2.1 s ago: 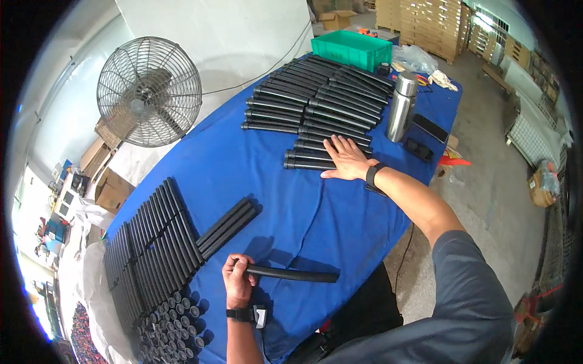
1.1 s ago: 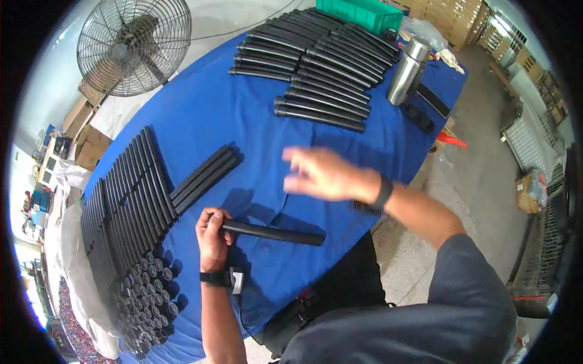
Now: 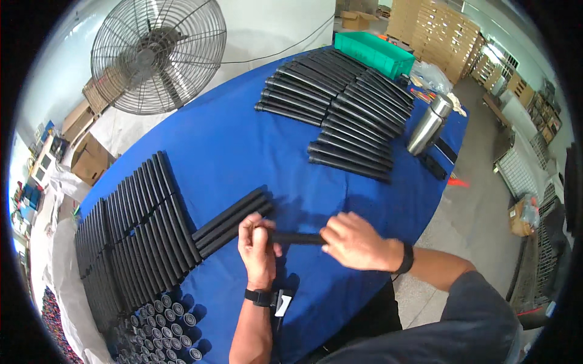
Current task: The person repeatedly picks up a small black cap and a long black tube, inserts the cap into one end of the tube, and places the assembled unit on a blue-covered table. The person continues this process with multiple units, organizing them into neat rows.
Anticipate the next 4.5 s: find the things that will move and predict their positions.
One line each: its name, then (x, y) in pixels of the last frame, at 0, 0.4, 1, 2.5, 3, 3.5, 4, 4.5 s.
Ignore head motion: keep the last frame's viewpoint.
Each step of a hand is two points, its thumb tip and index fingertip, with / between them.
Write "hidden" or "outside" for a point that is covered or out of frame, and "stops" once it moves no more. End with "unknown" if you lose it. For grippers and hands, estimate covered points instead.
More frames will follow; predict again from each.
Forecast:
black tube with end cap: (308, 238) (271, 111) (276, 117) (285, 120) stops
long black tube: (233, 232) (233, 232) (233, 232) (233, 232) (267, 245) (273, 261) (273, 260) (274, 252)
small black cap: hidden hidden hidden hidden hidden hidden (177, 306) (222, 272)
left hand: (257, 225)/(260, 219) (283, 224)/(288, 216) (291, 228)/(293, 221) (258, 249)/(229, 227) (244, 271)/(246, 250) (209, 292)/(194, 288) (195, 312)/(179, 317) (206, 272)/(217, 261)
right hand: (328, 248)/(331, 239) (286, 121)/(290, 113) (295, 120)/(293, 112) (297, 190)/(293, 197) (294, 203)/(285, 207) (282, 273)/(279, 272) (281, 272)/(279, 271) (285, 262)/(280, 261)

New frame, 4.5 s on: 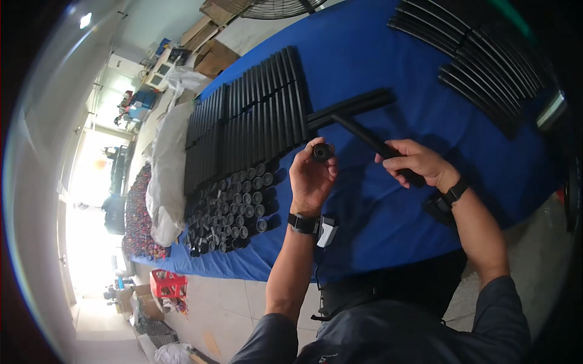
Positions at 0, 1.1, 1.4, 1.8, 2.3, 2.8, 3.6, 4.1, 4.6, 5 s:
long black tube: (377, 147) (407, 191) (405, 194) (446, 148) (403, 174) (411, 174) (412, 185) (414, 184) (412, 184) (424, 180)
small black cap: (322, 152) (367, 198) (367, 199) (380, 190) (373, 196) (374, 193) (370, 199) (370, 200) (369, 199) (372, 166)
left hand: (306, 147)/(320, 140) (376, 193)/(398, 172) (377, 194)/(397, 177) (391, 173)/(401, 179) (385, 185)/(398, 164) (384, 177)/(398, 157) (381, 189)/(399, 168) (382, 192)/(401, 170) (380, 188)/(399, 167) (362, 144)/(370, 145)
right hand: (385, 162)/(381, 162) (419, 209)/(428, 192) (418, 214)/(423, 197) (451, 151)/(454, 138) (432, 178)/(429, 194) (427, 189)/(437, 170) (428, 197)/(431, 178) (433, 197)/(437, 179) (435, 204)/(433, 182) (430, 191)/(427, 188)

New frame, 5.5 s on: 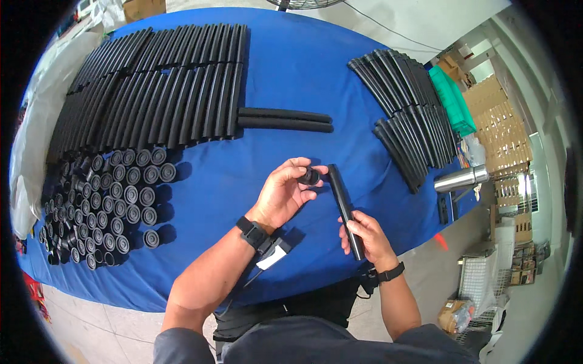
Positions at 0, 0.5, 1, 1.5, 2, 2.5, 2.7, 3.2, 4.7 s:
long black tube: (346, 212) (346, 214) (346, 213) (323, 227) (310, 223) (309, 222) (309, 218) (308, 219) (326, 234)
small black cap: (309, 177) (306, 174) (308, 174) (294, 176) (282, 173) (282, 176) (281, 175) (278, 179) (303, 191)
left hand: (302, 168)/(312, 160) (294, 158)/(310, 157) (295, 159)/(315, 157) (281, 148)/(304, 170) (262, 146)/(290, 166) (267, 150)/(288, 169) (265, 150)/(288, 168) (256, 141)/(285, 158) (312, 172)/(306, 193)
right hand: (349, 221)/(341, 221) (349, 223)/(341, 222) (351, 223)/(342, 221) (337, 237)/(317, 231) (323, 238)/(311, 232) (320, 242)/(315, 228) (320, 239)/(321, 220) (322, 246)/(326, 221) (338, 260)/(318, 241)

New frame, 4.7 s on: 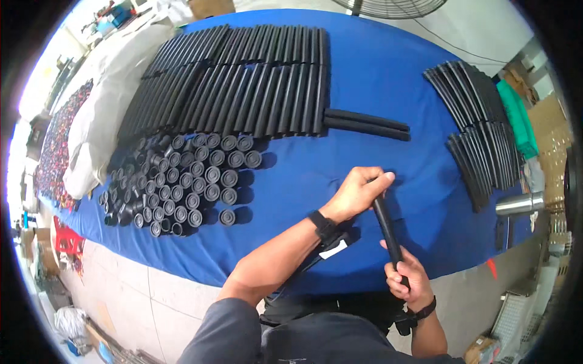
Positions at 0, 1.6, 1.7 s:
right hand: (397, 264)/(381, 243) (411, 254)/(408, 252) (413, 253)/(409, 253)

